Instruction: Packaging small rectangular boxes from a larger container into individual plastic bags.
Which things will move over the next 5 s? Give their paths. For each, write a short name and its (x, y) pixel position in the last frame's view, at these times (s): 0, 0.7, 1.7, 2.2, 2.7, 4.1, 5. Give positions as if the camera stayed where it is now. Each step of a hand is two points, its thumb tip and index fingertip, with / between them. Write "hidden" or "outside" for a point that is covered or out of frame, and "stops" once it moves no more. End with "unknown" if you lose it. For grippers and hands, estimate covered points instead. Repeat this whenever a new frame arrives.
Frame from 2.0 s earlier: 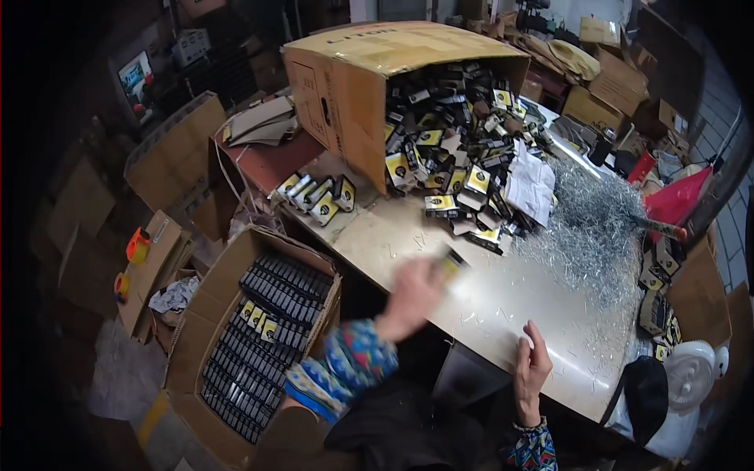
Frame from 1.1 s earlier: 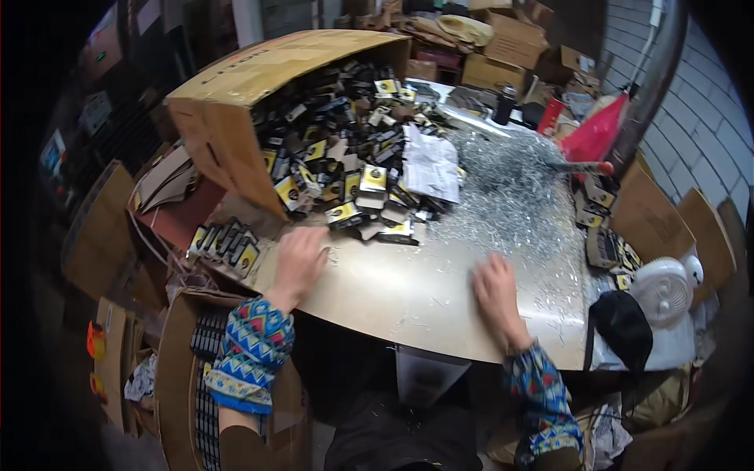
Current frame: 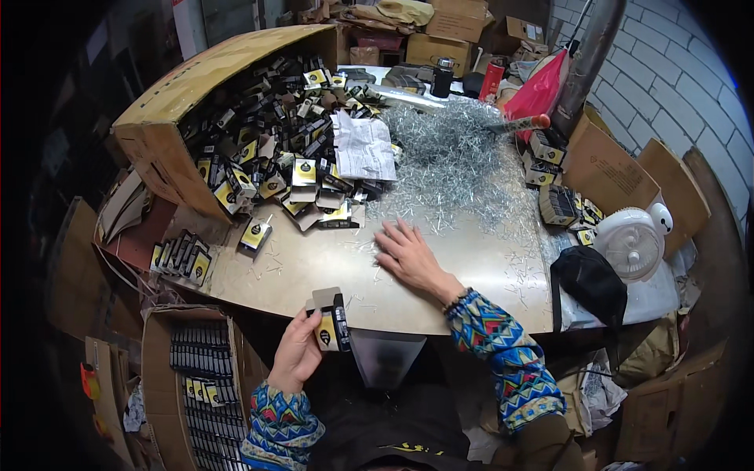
small black and yellow box: (331, 327) (379, 404) (370, 401) (374, 367) (370, 348) (373, 354) (388, 344)
left hand: (317, 310)/(327, 298) (379, 392)/(380, 385) (382, 412)/(365, 387) (389, 381)/(357, 345) (386, 364)/(358, 332) (390, 357)/(359, 328) (395, 361)/(359, 320)
right hand: (379, 256)/(378, 231) (345, 308)/(344, 284) (382, 411)/(371, 398) (396, 353)/(393, 344) (374, 353)/(373, 342) (381, 359)/(376, 340) (404, 324)/(402, 318)

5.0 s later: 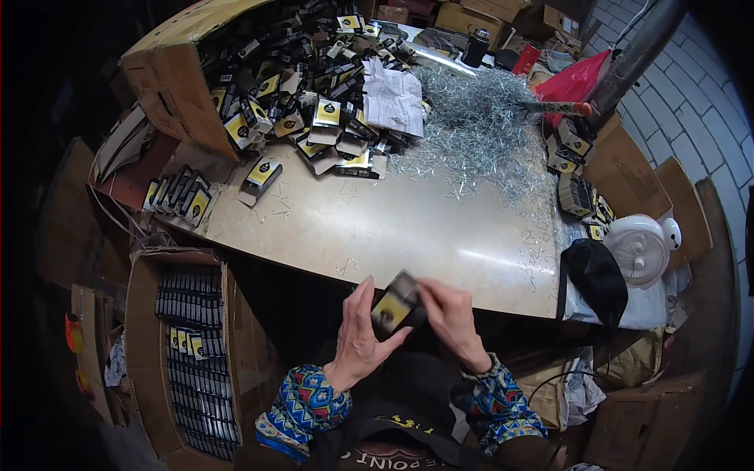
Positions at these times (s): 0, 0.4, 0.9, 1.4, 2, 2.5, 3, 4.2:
small black and yellow box: (394, 309) (380, 312) (378, 313) (379, 315) (408, 262) (201, 210) stops
small black and yellow box: (262, 177) (262, 177) (262, 177) (262, 177) (262, 177) (262, 178) (299, 214) (336, 229)
left hand: (397, 327)/(369, 279) (398, 322)/(371, 284) (393, 320)/(365, 284) (388, 319)/(373, 297) (401, 277)/(388, 249) (273, 186)/(256, 165) (299, 217)/(276, 189) (338, 249)/(323, 212)
right hand: (414, 290)/(412, 282) (405, 310)/(404, 292) (389, 316)/(386, 300) (387, 314)/(388, 300) (432, 266)/(430, 249) (512, 205)/(518, 197) (440, 212)/(447, 193) (445, 216)/(449, 201)

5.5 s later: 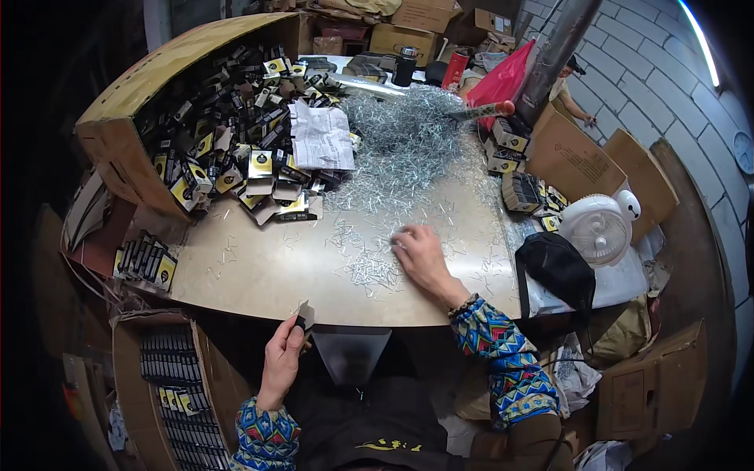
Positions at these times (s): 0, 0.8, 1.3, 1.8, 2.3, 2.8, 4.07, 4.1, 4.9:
small black and yellow box: (303, 329) (313, 360) (324, 400) (352, 402) (348, 396) (333, 390) (332, 353) (332, 354) (209, 290)
left hand: (297, 327)/(303, 316) (307, 348)/(318, 340) (317, 385)/(321, 379) (349, 393)/(351, 382) (365, 405)/(341, 380) (349, 400)/(318, 369) (353, 358)/(319, 333) (353, 359)/(321, 334) (239, 295)/(211, 272)
right hand: (402, 244)/(402, 234) (368, 286)/(363, 261) (354, 292)/(354, 263) (354, 303)/(358, 273) (365, 400)/(344, 384) (360, 377)/(353, 366) (346, 358)/(339, 349) (345, 357)/(339, 346) (322, 321)/(313, 304)

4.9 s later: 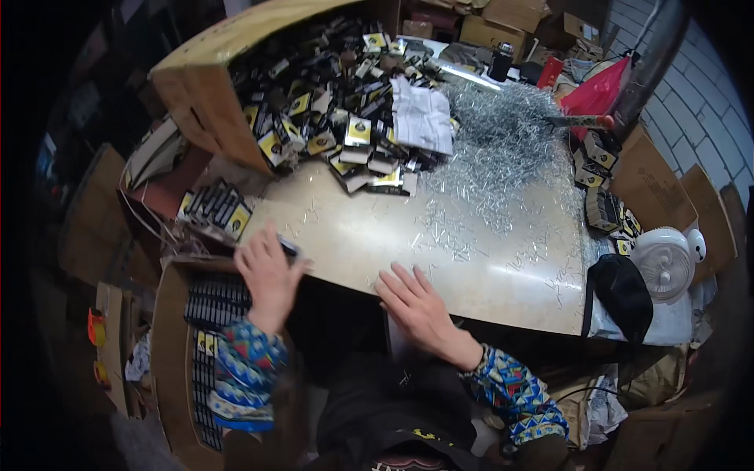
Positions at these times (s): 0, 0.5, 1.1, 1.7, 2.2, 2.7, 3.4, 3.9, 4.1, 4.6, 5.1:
small black and yellow box: (282, 248) (264, 239) (243, 228) stops
small black and yellow box: (358, 133) (365, 133) (375, 228) (388, 381) (401, 378) (394, 373) (393, 364) (409, 336) stops
left hand: (313, 259)/(289, 231) (341, 152)/(369, 138) (370, 246)/(361, 214) (385, 368)/(386, 362) (408, 386)/(394, 367) (410, 382)/(390, 362) (412, 373)/(391, 335) (421, 349)/(401, 307) (423, 343)/(401, 305) stops
right hand: (393, 299)/(389, 281) (462, 260)/(464, 242) (449, 258)/(449, 234) (409, 287)/(416, 260) (434, 348)/(420, 339) (408, 388)/(395, 366) (414, 361)/(409, 349) (434, 327)/(433, 314) (418, 337)/(415, 314) (415, 337)/(417, 312) (439, 313)/(436, 306)

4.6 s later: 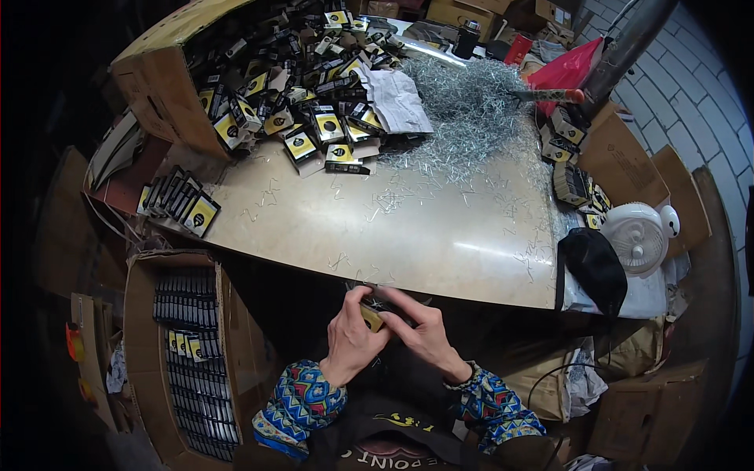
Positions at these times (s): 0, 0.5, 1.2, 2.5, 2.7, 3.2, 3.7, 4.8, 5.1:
small black and yellow box: (373, 313) (378, 312) (379, 311) (374, 311) (370, 308) (376, 311) (377, 305) (385, 312) (389, 315)
left hand: (389, 323)/(362, 285) (392, 325)/(364, 280) (395, 324)/(363, 280) (385, 321)/(367, 292) (383, 315)/(363, 292) (391, 316)/(370, 293) (391, 309)/(368, 286) (394, 321)/(370, 290) (396, 323)/(378, 292)
right hand: (383, 317)/(383, 292) (407, 291)/(403, 284) (392, 303)/(393, 291) (384, 310)/(382, 297) (379, 317)/(378, 304) (386, 310)/(382, 297) (386, 309)/(383, 293) (397, 295)/(394, 286) (406, 299)/(404, 285)

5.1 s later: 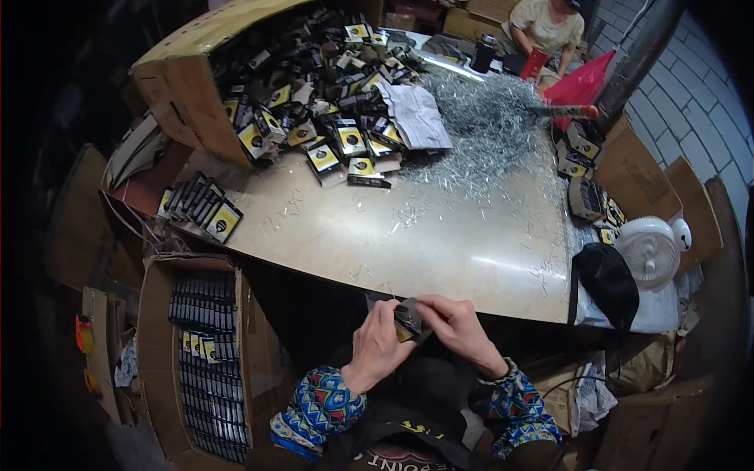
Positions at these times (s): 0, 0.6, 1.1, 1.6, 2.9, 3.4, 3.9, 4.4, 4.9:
left hand: (411, 332)/(395, 302) (410, 334)/(393, 286) (403, 341)/(391, 299) (406, 335)/(391, 304) (411, 341)/(396, 305) (411, 335)/(392, 300) (411, 331)/(383, 293) (410, 337)/(391, 303) (403, 332)/(389, 305)
right hand: (422, 309)/(420, 295) (426, 300)/(414, 297) (410, 313)/(405, 308) (409, 320)/(407, 311) (420, 308)/(416, 298) (413, 319)/(411, 310) (414, 328)/(414, 313) (409, 321)/(405, 309) (403, 323)/(402, 311)

